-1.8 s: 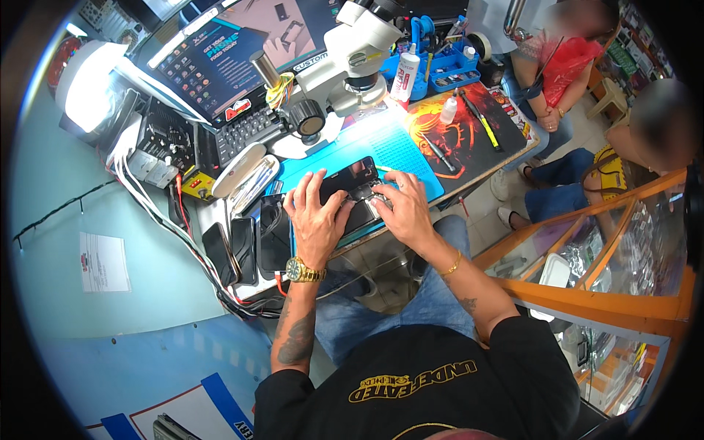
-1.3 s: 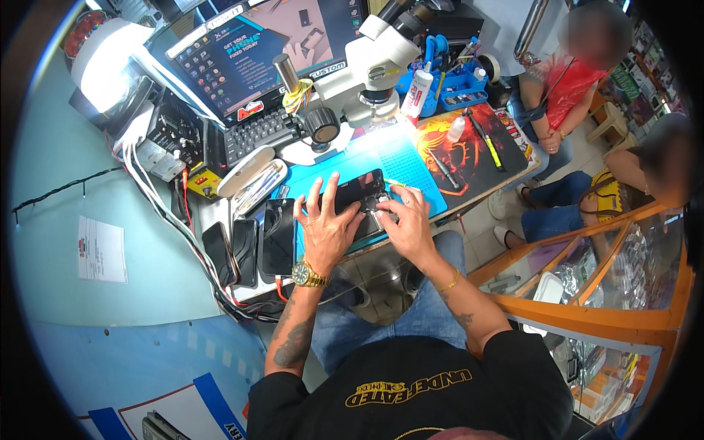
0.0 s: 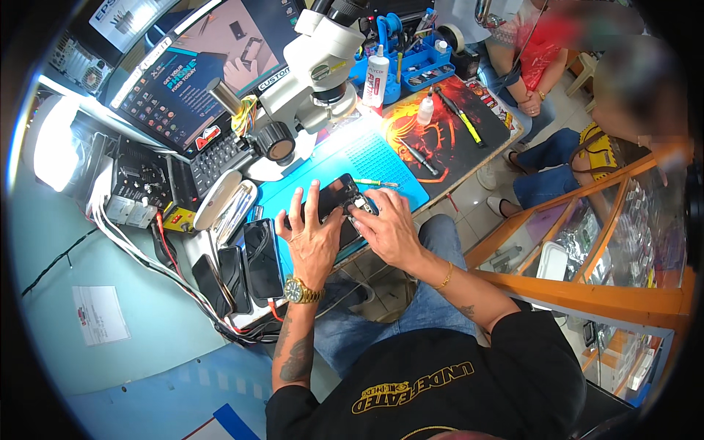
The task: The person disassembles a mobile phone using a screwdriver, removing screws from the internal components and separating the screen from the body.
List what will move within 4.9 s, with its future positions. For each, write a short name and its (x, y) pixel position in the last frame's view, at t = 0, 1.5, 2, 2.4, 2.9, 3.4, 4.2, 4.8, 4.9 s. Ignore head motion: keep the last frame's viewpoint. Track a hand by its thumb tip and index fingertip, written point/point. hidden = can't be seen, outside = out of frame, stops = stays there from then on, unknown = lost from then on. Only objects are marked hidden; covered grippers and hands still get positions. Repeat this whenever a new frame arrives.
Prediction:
dark gray precision screwdriver: (419, 157) (413, 150) (445, 148) (426, 128) (358, 168) (402, 129) (438, 163) (442, 153) (428, 151)
green and gold precision screwdriver: (376, 183) (376, 183) (376, 183) (376, 183) (360, 181) (397, 134) (408, 146) stops
right hand: (358, 225)/(353, 209) (417, 153)/(420, 153) (441, 147)/(443, 142) (411, 137)/(417, 133) (367, 185)/(369, 171) (405, 149)/(410, 135) (444, 140)/(428, 150) (434, 158)/(469, 120) (421, 158)/(458, 118)

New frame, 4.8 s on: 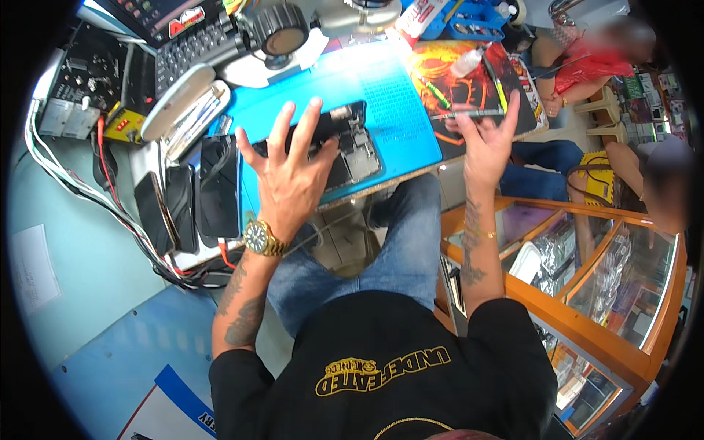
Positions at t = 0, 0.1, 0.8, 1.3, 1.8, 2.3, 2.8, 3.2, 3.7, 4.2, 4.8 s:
dark gray precision screwdriver: (471, 113) (459, 105) (448, 106) (448, 106) (408, 120) (396, 125) (394, 127) (394, 126) (393, 126) (373, 129) (347, 120)
right hand: (457, 115)/(504, 91) (442, 109)/(496, 85) (428, 111)/(480, 79) (431, 112)/(483, 79) (389, 127)/(453, 87) (381, 131)/(445, 87) (379, 133)/(442, 87) (378, 131)/(439, 84) (377, 132)/(435, 83) (361, 127)/(388, 62) (346, 112)/(335, 74)

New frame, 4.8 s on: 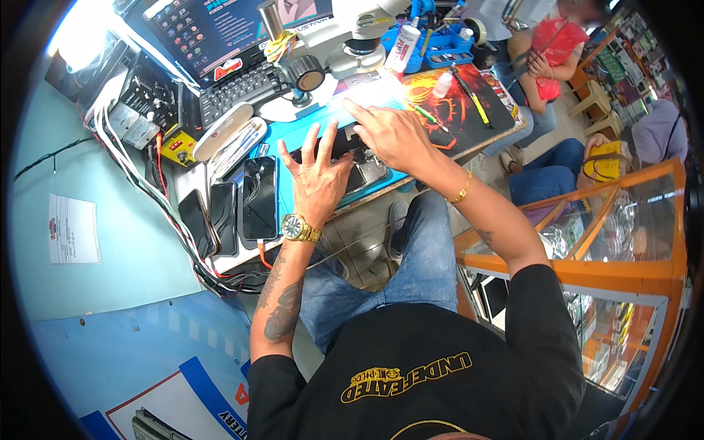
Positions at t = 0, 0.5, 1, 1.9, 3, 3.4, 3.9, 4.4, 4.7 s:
dark gray precision screwdriver: (363, 139) (354, 135) (369, 131) (372, 131) (457, 124) (449, 148) (446, 146) (380, 161) (376, 163)
left hand: (349, 165)/(351, 162) (351, 164)/(349, 161) (346, 169)/(345, 167) (351, 170)/(350, 170) (347, 164)/(347, 158) (308, 172)/(308, 164) (314, 174)/(309, 169) (337, 183)/(327, 171) (338, 183)/(329, 171)
right hand: (361, 132)/(351, 105) (363, 134)/(357, 103) (366, 136)/(356, 97) (367, 134)/(361, 94) (446, 128)/(460, 94) (442, 149)/(458, 121) (440, 147)/(454, 118) (375, 167)/(386, 125) (371, 168)/(381, 126)

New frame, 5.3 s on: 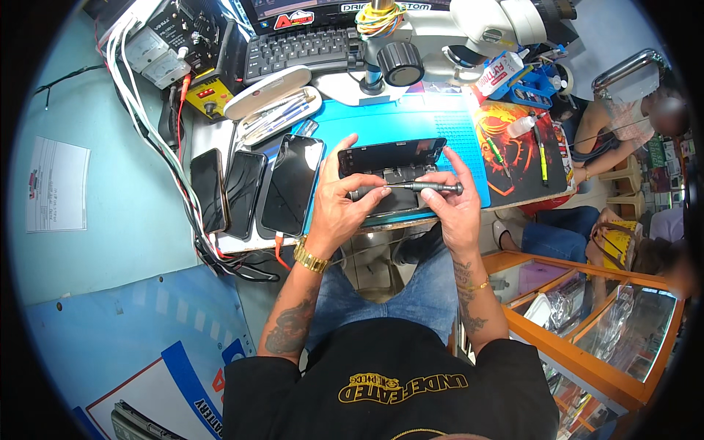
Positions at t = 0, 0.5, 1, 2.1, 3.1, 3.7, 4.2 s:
dark gray precision screwdriver: (429, 186) (429, 186) (427, 187) (427, 187) (428, 188) (427, 188) (466, 189)
left hand: (384, 194)/(380, 182) (383, 194)/(380, 181) (382, 197)/(379, 181) (382, 196)/(379, 182) (385, 198)/(380, 185) (385, 198)/(379, 183) (383, 186)/(371, 170)
right hand: (423, 192)/(444, 148) (423, 193)/(444, 148) (422, 192)/(443, 148) (422, 194)/(442, 150) (421, 194)/(442, 150) (422, 194)/(443, 149) (457, 194)/(481, 148)

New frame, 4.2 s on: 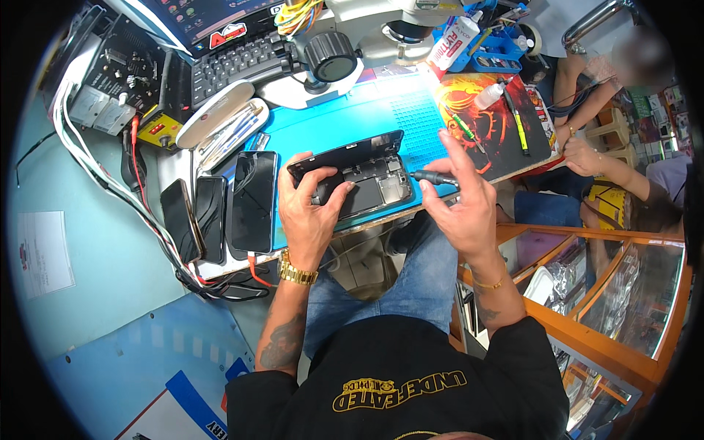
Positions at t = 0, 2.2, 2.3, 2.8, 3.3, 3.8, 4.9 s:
dark gray precision screwdriver: (432, 177) (396, 159) (395, 158) (387, 141) hidden hidden (411, 157)
right hand: (425, 183)/(442, 129) (401, 168)/(394, 143) (399, 167)/(392, 143) (386, 153)/(388, 134) (382, 155)/(377, 122) (381, 149)/(376, 107) (405, 164)/(402, 115)

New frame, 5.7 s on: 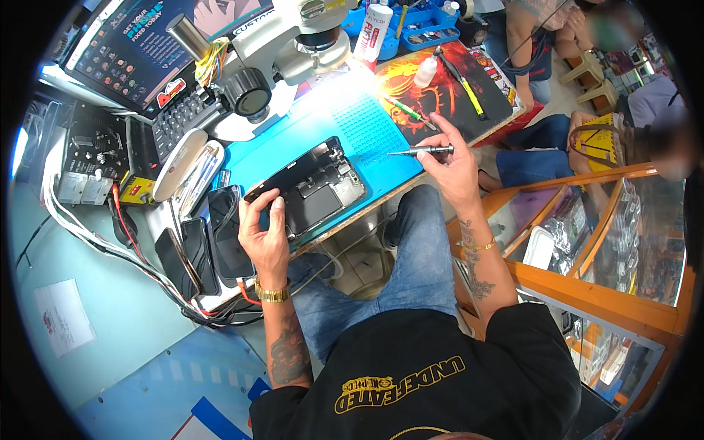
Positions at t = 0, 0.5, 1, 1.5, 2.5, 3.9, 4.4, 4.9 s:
dark gray precision screwdriver: (427, 150) (403, 162) (346, 183) stops
left hand: (279, 201)/(276, 193) (300, 205)/(287, 191) (311, 210)/(299, 195) stops
right hand: (420, 154)/(429, 115) (393, 166)/(406, 121) (341, 188)/(346, 139) stops

